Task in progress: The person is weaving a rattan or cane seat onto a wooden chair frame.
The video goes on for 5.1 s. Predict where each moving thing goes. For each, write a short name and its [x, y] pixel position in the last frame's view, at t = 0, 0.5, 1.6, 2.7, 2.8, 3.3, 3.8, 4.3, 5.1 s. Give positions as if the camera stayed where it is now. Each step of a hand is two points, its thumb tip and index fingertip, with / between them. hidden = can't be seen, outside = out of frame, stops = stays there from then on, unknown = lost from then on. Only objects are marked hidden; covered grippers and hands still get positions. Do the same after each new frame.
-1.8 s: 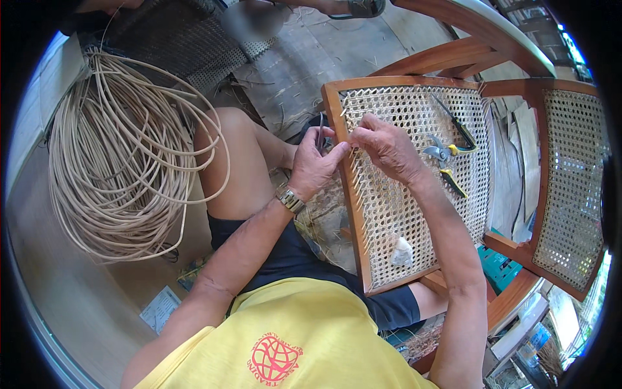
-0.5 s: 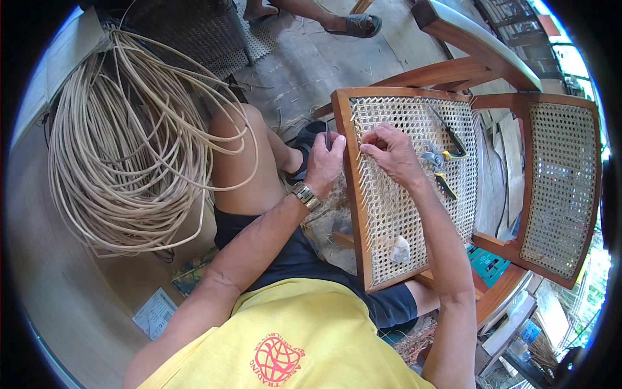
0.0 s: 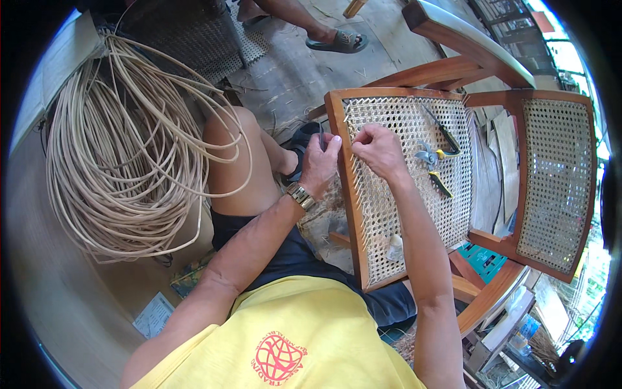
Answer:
yellow-and-black pruning shears: [433, 160] [433, 160] [433, 160] [483, 227] [477, 240] [479, 254] [471, 260] [463, 266] [465, 266]
small silver metal blade tool: [323, 140] hidden hidden hidden hidden hidden hidden [463, 256] [470, 257]
left hand: [336, 136]/[332, 138] [353, 145]/[336, 140] [401, 177]/[397, 159] [482, 224]/[478, 205] [479, 234]/[473, 217] [507, 240]/[486, 223] [464, 243]/[465, 239] [455, 247]/[459, 249] [466, 250]/[466, 249]
right hand: [357, 144]/[359, 142] [439, 180]/[440, 169] [462, 273]/[459, 268] [490, 247]/[488, 223] [488, 252]/[487, 227] [469, 267]/[472, 253] [444, 296]/[447, 284] [454, 291]/[452, 281] [453, 274]/[454, 265]

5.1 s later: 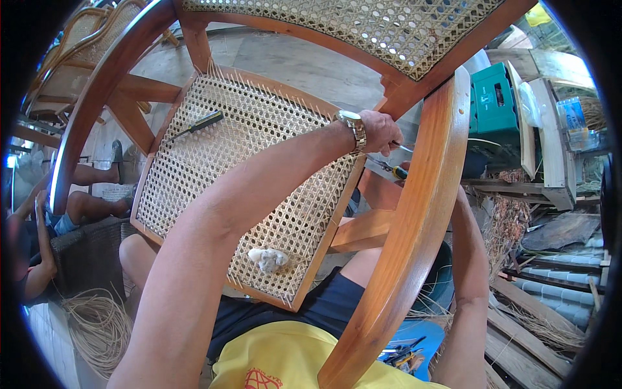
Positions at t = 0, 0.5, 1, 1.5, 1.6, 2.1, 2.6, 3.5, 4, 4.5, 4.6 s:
yellow-and-black pruning shears: [395, 170] [394, 170] [378, 235] [352, 312] [316, 329] [216, 169] [199, 171] stops
small white wad of cloth: [268, 259] [268, 259] [268, 259] [268, 259] [268, 259] [268, 259] [258, 248] [229, 241] [272, 237] [253, 262] [267, 253]
small silver metal blade tool: [401, 147] [399, 146] [296, 177] [184, 220] [162, 235] [141, 291] [147, 265] [147, 276] stops
thin cane strand: hidden hidden hidden hidden hidden [138, 260] [152, 242] [149, 249] [151, 247] [155, 249] [155, 249]
left hand: [388, 148]/[386, 146] [384, 144]/[385, 146] [369, 142]/[364, 141] [198, 222]/[201, 232] [168, 226]/[175, 233] [145, 283]/[150, 280] [152, 255]/[159, 253] [152, 266]/[158, 265] [152, 263]/[159, 261] [157, 265]/[163, 263] [157, 265]/[164, 264]
right hand: [404, 188]/[400, 173] [403, 187]/[401, 171] [419, 202]/[421, 189] [368, 332]/[362, 320] [332, 331]/[328, 314] [241, 184]/[240, 138] [270, 255]/[263, 231] [246, 228]/[240, 224] [276, 254]/[268, 245] [267, 269]/[263, 257] [277, 246]/[276, 234]

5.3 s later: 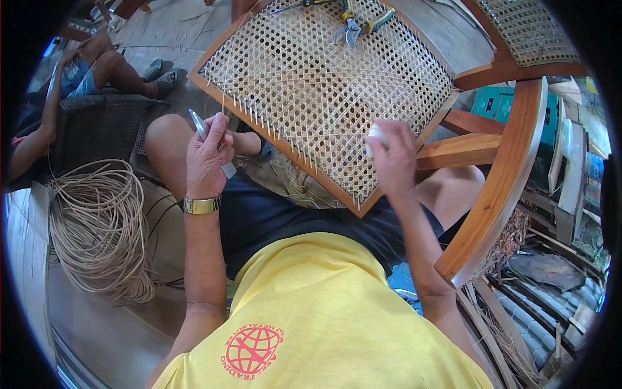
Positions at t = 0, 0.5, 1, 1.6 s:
small white wad of cloth: [374, 140] [352, 166] [380, 134] [341, 176]
right hand: [362, 146]/[362, 137] [359, 172]/[361, 158] [377, 150]/[373, 136] [362, 178]/[353, 171]

